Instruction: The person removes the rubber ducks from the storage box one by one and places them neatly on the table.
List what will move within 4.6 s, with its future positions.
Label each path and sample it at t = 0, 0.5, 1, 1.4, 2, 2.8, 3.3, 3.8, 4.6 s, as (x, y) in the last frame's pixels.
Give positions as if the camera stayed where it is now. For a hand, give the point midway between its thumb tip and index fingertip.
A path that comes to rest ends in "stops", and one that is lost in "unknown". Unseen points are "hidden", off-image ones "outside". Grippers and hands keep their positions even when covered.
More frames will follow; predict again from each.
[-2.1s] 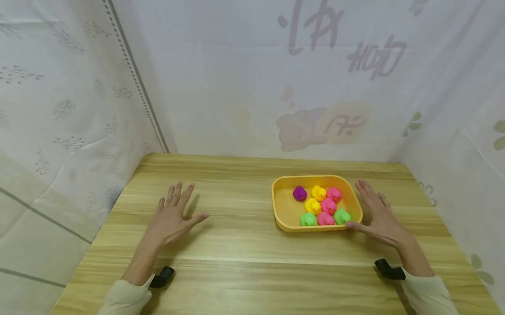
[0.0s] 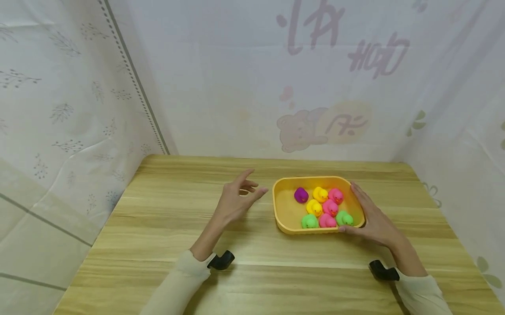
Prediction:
purple rubber duck: (301, 195) (301, 195) (301, 195) (301, 195) (301, 194) (301, 195) (304, 194) (304, 195) (290, 191)
left hand: (254, 179) (272, 179) (292, 183) (301, 187) (302, 195) (301, 197) (304, 194) (305, 197) (288, 191)

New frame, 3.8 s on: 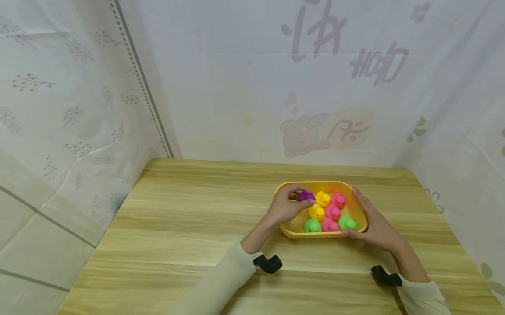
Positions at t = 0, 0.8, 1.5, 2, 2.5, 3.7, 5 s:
purple rubber duck: (307, 198) (293, 194) (272, 191) (255, 192) (242, 194) (234, 201) hidden
left hand: (308, 200) (291, 194) (268, 192) (250, 191) (236, 193) (226, 198) (252, 183)

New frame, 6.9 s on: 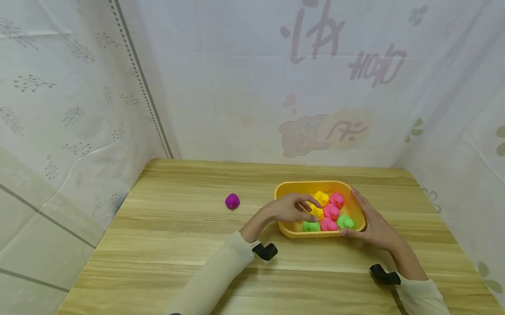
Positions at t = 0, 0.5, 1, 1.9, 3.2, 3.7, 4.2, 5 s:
green rubber duck: (311, 226) (311, 226) (312, 226) (312, 222) (300, 211) (288, 205) (273, 201) (252, 195)
left hand: (314, 216) (312, 226) (311, 230) (314, 226) (300, 211) (286, 204) (271, 199) (247, 193)

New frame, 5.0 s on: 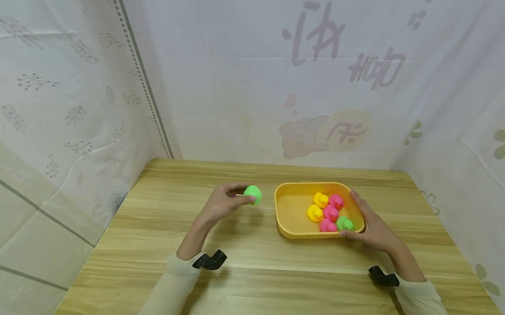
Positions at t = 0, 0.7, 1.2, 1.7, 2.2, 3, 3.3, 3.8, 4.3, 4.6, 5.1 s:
green rubber duck: (252, 195) (228, 192) (216, 196) (215, 201) stops
left hand: (248, 193) (224, 191) (211, 193) (209, 198) (209, 197) (208, 186) (214, 183) (230, 182) (251, 184) (267, 185) (289, 193)

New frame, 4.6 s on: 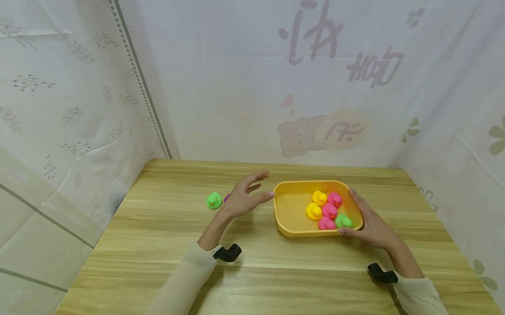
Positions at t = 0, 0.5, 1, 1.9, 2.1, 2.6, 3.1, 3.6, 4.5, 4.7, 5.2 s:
yellow rubber duck: (314, 212) (314, 212) (314, 212) (314, 211) (314, 212) (314, 211) (314, 209) (312, 205) (303, 203) (299, 202) (285, 198)
left hand: (265, 183) (287, 191) (304, 195) (312, 208) (312, 210) (311, 212) (310, 209) (310, 206) (301, 203) (297, 201) (283, 196)

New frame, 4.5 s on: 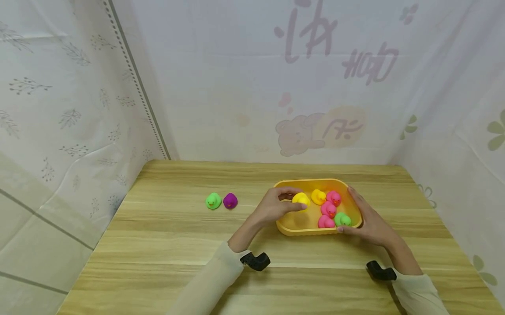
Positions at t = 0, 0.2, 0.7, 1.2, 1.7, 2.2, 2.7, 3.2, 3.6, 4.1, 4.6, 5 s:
yellow rubber duck: (301, 201) (297, 200) (283, 196) (265, 192) (240, 191) (222, 189) (207, 190) (198, 192) (195, 197) stops
left hand: (299, 201) (295, 200) (281, 195) (262, 191) (235, 190) (216, 187) (201, 187) (191, 189) (188, 193) stops

